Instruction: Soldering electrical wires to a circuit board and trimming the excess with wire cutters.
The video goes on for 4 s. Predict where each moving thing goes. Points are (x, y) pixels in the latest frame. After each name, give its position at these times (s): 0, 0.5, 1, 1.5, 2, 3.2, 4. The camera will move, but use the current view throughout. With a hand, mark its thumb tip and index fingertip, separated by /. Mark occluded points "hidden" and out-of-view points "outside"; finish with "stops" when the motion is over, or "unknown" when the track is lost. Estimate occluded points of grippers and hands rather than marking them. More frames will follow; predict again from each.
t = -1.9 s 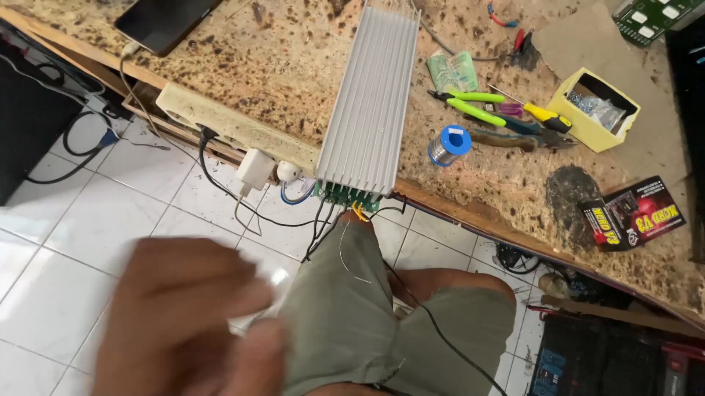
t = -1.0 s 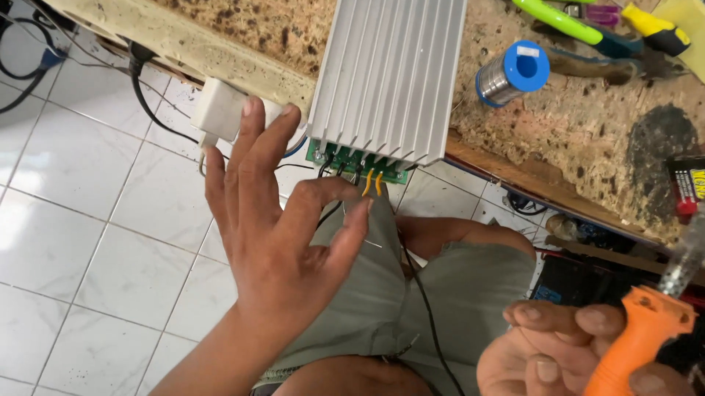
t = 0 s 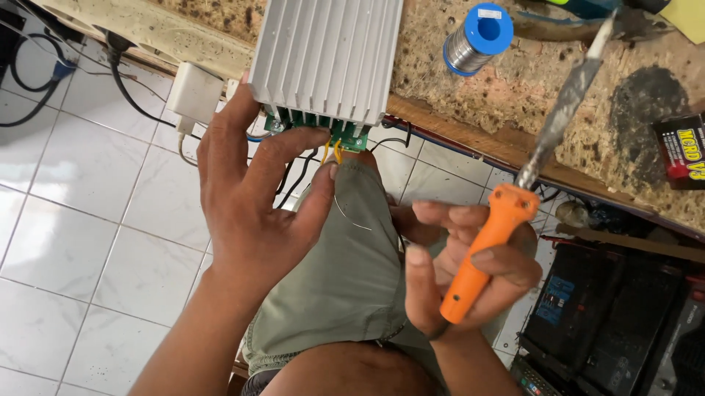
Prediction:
orange-handled soldering iron: (514, 201) (460, 103) (472, 131) (474, 156) (476, 202) (393, 290) (392, 286)
left hand: (325, 159)/(321, 138) (316, 161)/(316, 137) (321, 157)/(317, 147) (338, 156)/(318, 137) (318, 154)/(319, 142) (315, 144)/(307, 163) (318, 152)/(310, 164)
right hand: (426, 250)/(484, 255) (352, 165)/(414, 165) (382, 188)/(435, 192) (399, 206)/(444, 206) (412, 249)/(452, 252) (400, 343)/(392, 339) (405, 332)/(388, 338)

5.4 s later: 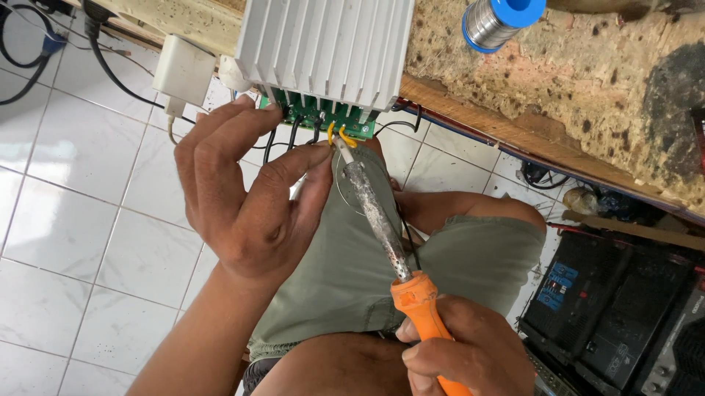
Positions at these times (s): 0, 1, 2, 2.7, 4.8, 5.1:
orange-handled soldering iron: (412, 290) (519, 335) (567, 320) (609, 301) (540, 277) (536, 315)
left hand: (323, 138)/(314, 145) (319, 131)/(317, 145) (265, 194)/(247, 187) (308, 184)/(308, 189) (306, 127)/(308, 66) (238, 221)/(278, 191)
right hand: (429, 351)/(413, 364) (507, 367)/(478, 351) (544, 383)/(555, 372) (565, 369)/(585, 348) (493, 326)/(490, 320) (453, 340)/(460, 340)

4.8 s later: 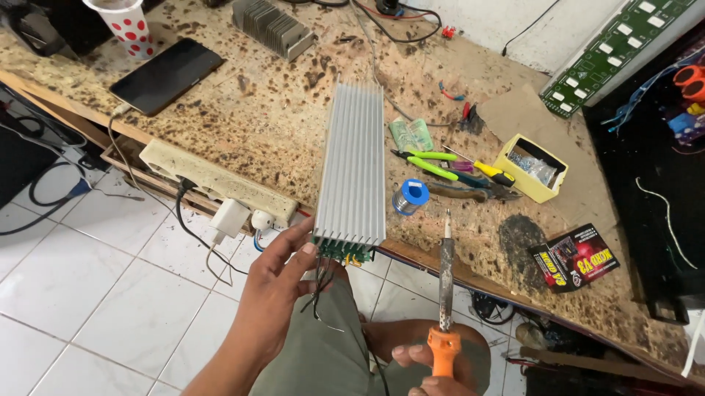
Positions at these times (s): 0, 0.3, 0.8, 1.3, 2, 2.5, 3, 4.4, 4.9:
orange-handled soldering iron: (444, 340) (417, 325) (194, 308) (93, 333) (243, 53) (244, 45) (243, 89) stops
green-handled wire cutters: (427, 161) (427, 161) (427, 161) (427, 161) (427, 161) (427, 161) (427, 161) (394, 342) (366, 297)
left hand: (310, 245)/(310, 218) (282, 282)/(296, 274) (252, 363)/(269, 345) (168, 353)/(191, 335) (235, 86)/(224, 93) (241, 68)/(216, 70) (319, 274)/(304, 265) (334, 266)/(333, 273) (329, 271)/(328, 275)
right hand: (429, 395)/(426, 389) (392, 375)/(393, 366) (312, 355)/(311, 326) (353, 270)/(358, 263) (346, 342)/(347, 319) (392, 359)/(389, 337) (442, 168)/(437, 155) (385, 346)/(387, 315) (363, 301)/(366, 272)

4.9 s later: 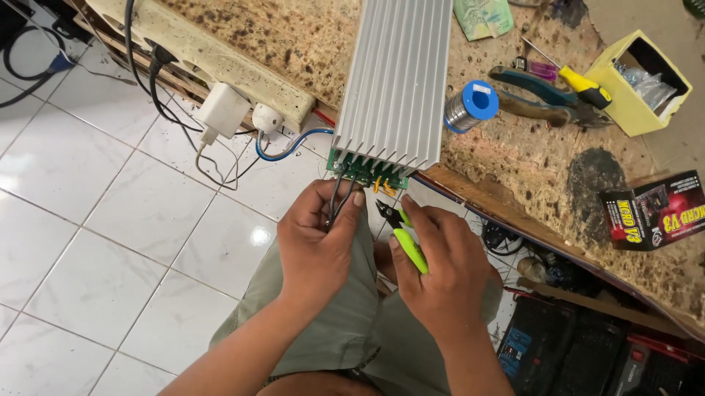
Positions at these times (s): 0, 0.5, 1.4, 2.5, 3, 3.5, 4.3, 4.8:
green-handled wire cutters: (402, 233) (393, 221) (394, 216) (525, 341) outside (681, 349) (429, 297) (418, 235)
circuit board with long aluminium heatsink: (395, 86) (395, 86) (395, 86) (384, 56) (401, 66) stops
left hand: (357, 194)/(354, 199) (354, 200)/(355, 207) (349, 215)/(348, 215) (393, 292)/(417, 291) (343, 294)/(347, 280) (365, 208)/(354, 200) (362, 195)/(373, 181) (364, 193)/(375, 183)
right hand: (395, 236)/(403, 202) (385, 228)/(395, 196) (381, 218)/(395, 201) (500, 324)/(500, 317) outside (661, 322)/(677, 324) (420, 293)/(429, 258) (417, 237)/(437, 198)

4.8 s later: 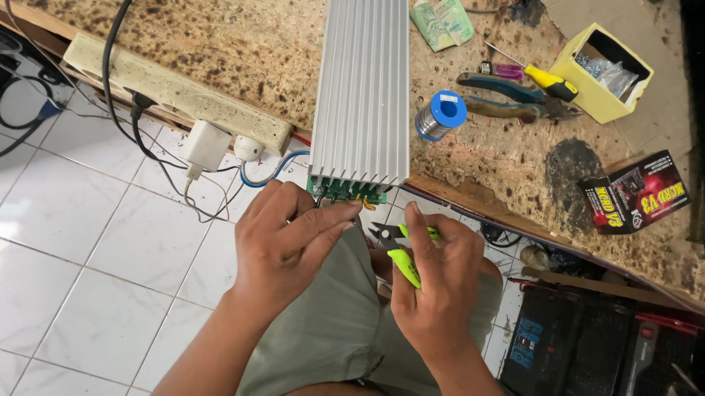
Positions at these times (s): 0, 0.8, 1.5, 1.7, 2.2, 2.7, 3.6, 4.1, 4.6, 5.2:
green-handled wire cutters: (403, 246) (390, 227) (389, 239) (389, 235) (386, 247) (378, 223) (386, 246) (401, 254) (401, 258) (425, 233)
circuit board with long aluminium heatsink: (363, 90) (363, 90) (363, 90) (363, 90) (363, 90) (363, 90) (363, 90) (380, 85) (382, 88) (386, 93)
left hand: (344, 213)/(353, 204) (345, 209)/(355, 200) (352, 201)/(351, 206) (347, 204)/(350, 210) (347, 207)/(352, 201) (339, 206)/(350, 201) (360, 213)/(361, 201) (391, 220)/(384, 211) (391, 225)/(395, 216) (376, 220)/(400, 214)
right hand: (404, 248)/(414, 211) (404, 230)/(398, 195) (405, 258)/(387, 213) (416, 245)/(393, 202) (380, 256)/(370, 237) (380, 230)/(400, 193) (371, 246)/(369, 226) (390, 249)/(400, 236) (395, 259)/(391, 251) (418, 237)/(424, 205)

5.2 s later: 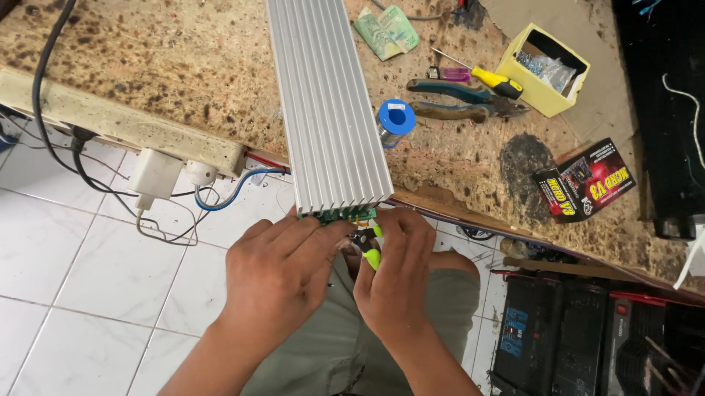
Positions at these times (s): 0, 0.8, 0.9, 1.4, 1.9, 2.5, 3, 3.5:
green-handled wire cutters: (371, 245) (373, 262) (400, 259) (459, 269) (642, 225) (692, 238) stops
blue spool of solder wire: (393, 122) (393, 122) (393, 122) (393, 122) (393, 122) (393, 122) (393, 122) (454, 233)
left hand: (326, 236)/(349, 227) (356, 246)/(340, 235) (353, 244)/(338, 241) (336, 246)/(344, 234) (175, 198)/(201, 205) outside outside (118, 8)/outside
right hand: (377, 246)/(378, 215) (364, 255)/(365, 248) (387, 254)/(376, 260) (468, 280)/(464, 246) (626, 220)/(655, 215) (636, 230)/(627, 221) (398, 153)/(431, 97) (441, 252)/(465, 205)

